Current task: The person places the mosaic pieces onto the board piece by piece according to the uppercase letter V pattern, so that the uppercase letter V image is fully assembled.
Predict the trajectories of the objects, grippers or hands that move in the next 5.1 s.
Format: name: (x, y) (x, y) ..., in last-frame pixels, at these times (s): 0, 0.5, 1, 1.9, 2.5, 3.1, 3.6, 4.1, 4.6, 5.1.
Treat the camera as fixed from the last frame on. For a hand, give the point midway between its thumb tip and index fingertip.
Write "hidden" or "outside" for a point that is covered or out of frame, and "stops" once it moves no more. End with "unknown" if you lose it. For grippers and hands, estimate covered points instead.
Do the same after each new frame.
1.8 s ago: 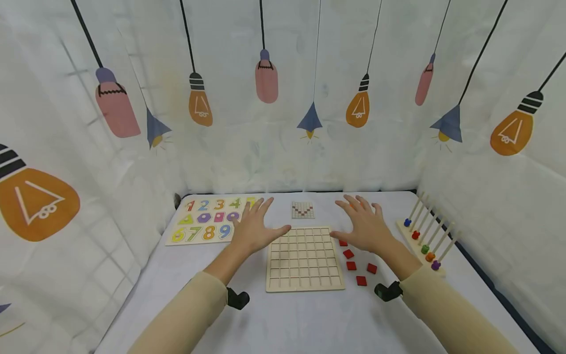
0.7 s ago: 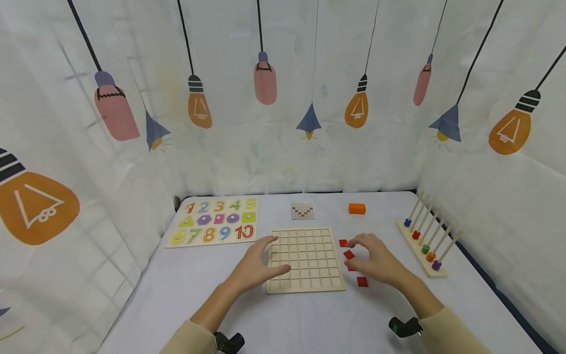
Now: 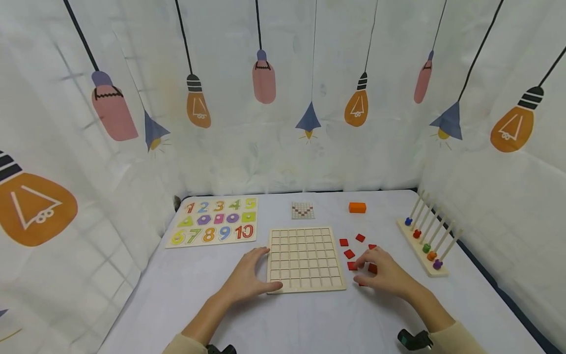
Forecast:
red square mosaic tile: (362, 281) (362, 281) (362, 280) (360, 277) (348, 271) (336, 269) (324, 270) (317, 271) (309, 271) (305, 272)
right hand: (347, 278) (351, 285) (353, 287) (351, 282) (339, 277) (325, 275) (313, 275) (305, 278) (297, 277) (293, 277)

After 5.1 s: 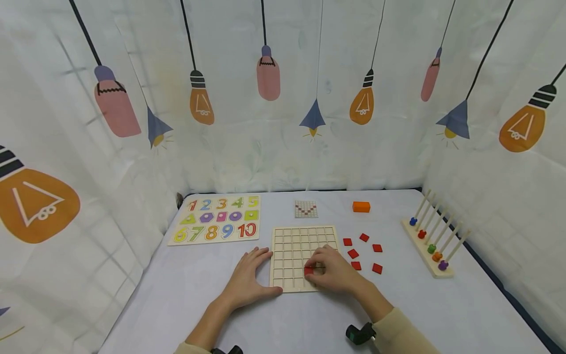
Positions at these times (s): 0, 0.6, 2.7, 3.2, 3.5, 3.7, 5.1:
right hand: (296, 277) (296, 277) (332, 271) (342, 269) (345, 270) (346, 270) (337, 265)

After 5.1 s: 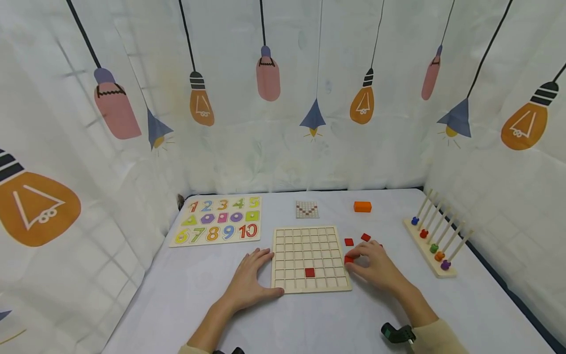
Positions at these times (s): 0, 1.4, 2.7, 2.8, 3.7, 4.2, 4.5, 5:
red square mosaic tile: (349, 260) (319, 264) (301, 263) stops
right hand: (339, 265) (309, 269) (288, 269) (288, 269) (287, 267) (287, 268) (289, 268) (298, 268)

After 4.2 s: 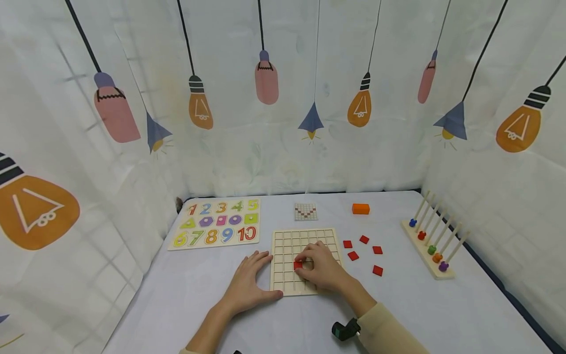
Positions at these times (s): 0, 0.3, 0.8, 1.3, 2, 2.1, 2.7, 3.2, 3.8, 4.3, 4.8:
right hand: (286, 270) (288, 270) (297, 270) (309, 270) (334, 269) (337, 270) (352, 271) (358, 272) (367, 273) (367, 275) (363, 272)

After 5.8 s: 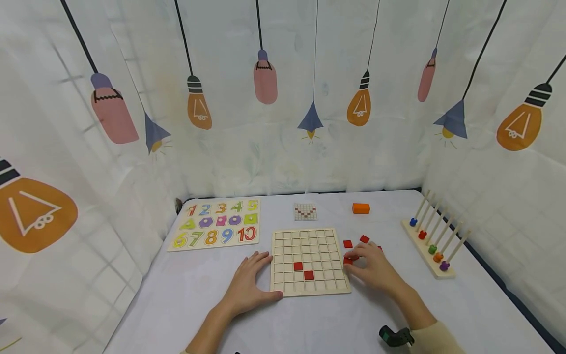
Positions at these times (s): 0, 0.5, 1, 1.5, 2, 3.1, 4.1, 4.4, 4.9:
red square mosaic tile: (348, 261) (334, 259) (320, 256) (310, 258) (301, 259) (289, 259) stops
right hand: (337, 266) (322, 263) (309, 261) (298, 263) (288, 264) (276, 263) stops

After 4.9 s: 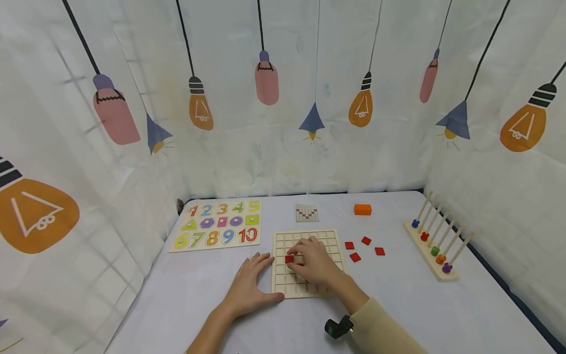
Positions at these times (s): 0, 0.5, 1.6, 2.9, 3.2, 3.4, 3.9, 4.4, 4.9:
red square mosaic tile: (355, 257) (355, 257) hidden (357, 258) (357, 258) (357, 258) (358, 259) (352, 256) (338, 256)
right hand: (279, 263) (289, 264) (323, 257) (346, 263) (347, 263) (347, 263) (347, 263) (342, 261) (327, 260)

